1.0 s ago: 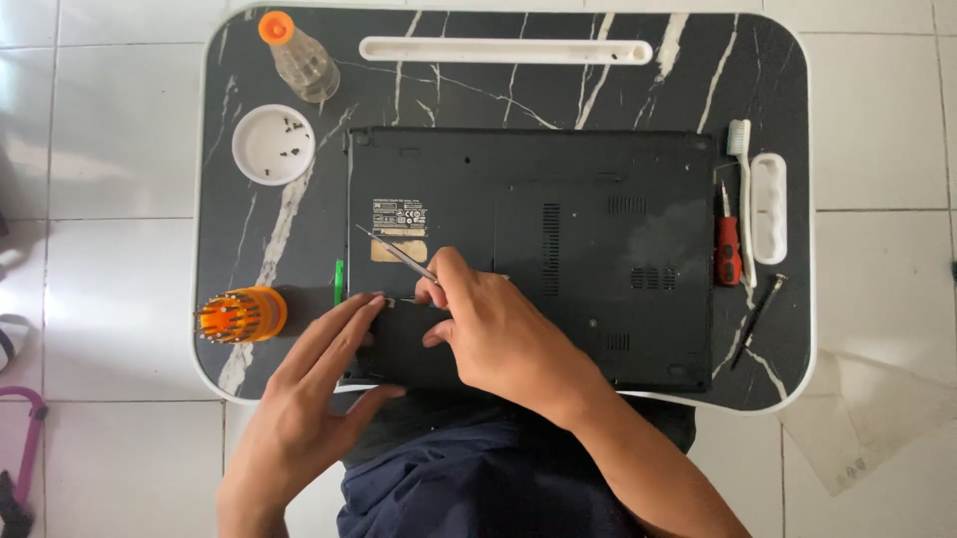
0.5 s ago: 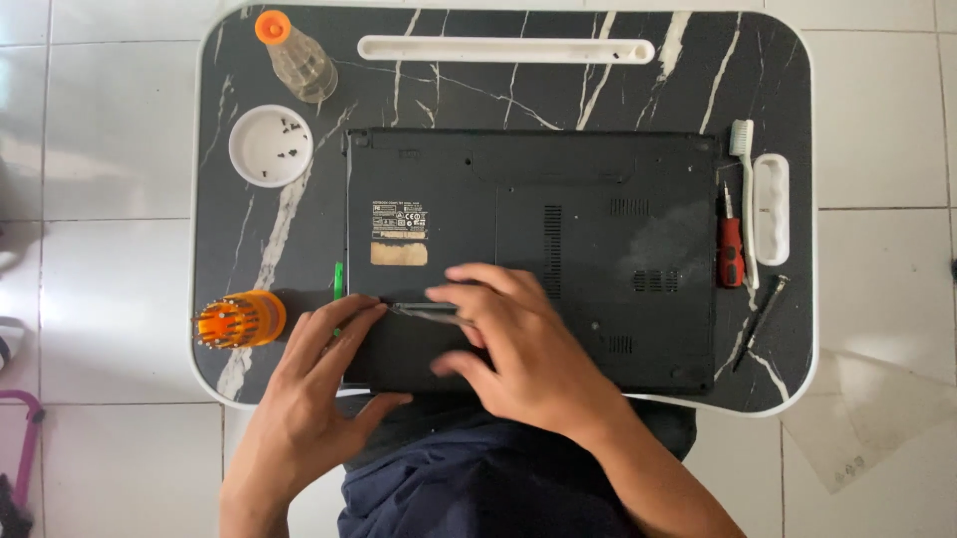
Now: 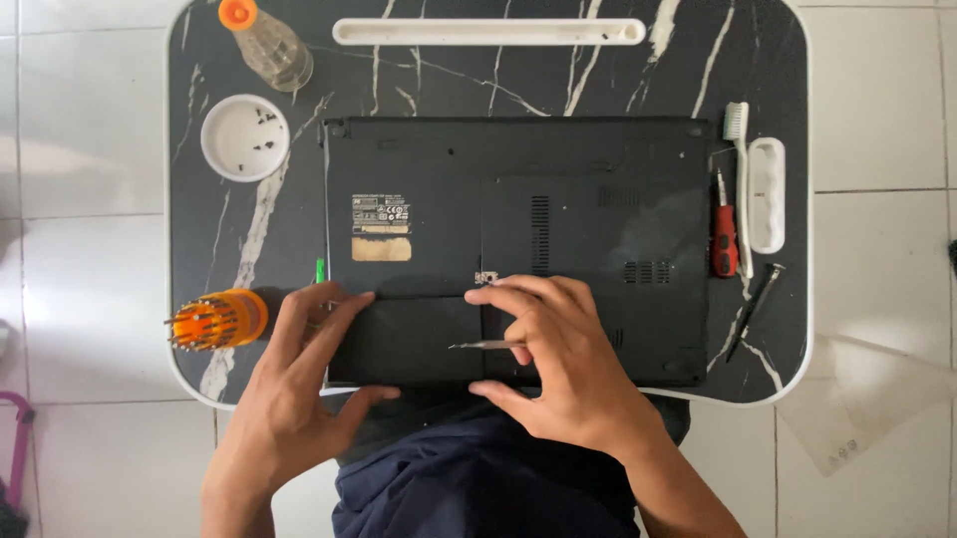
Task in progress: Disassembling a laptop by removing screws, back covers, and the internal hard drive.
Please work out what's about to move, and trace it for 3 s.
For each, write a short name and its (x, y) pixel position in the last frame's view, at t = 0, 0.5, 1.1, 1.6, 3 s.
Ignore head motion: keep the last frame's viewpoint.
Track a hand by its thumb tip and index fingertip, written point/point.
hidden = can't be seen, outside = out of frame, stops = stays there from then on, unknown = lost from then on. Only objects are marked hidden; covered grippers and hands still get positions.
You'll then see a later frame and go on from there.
thin metal pry tool: (493, 345) (482, 331) (533, 321) (531, 250) (444, 242)
left hand: (392, 389)/(368, 299) (390, 391)/(374, 296) (475, 371)/(448, 295) (514, 330)/(502, 244) (472, 293)/(417, 195)
right hand: (469, 394)/(506, 352) (466, 390)/(507, 349) (555, 335)/(554, 347) (549, 275)/(543, 252) (658, 291)/(653, 268)

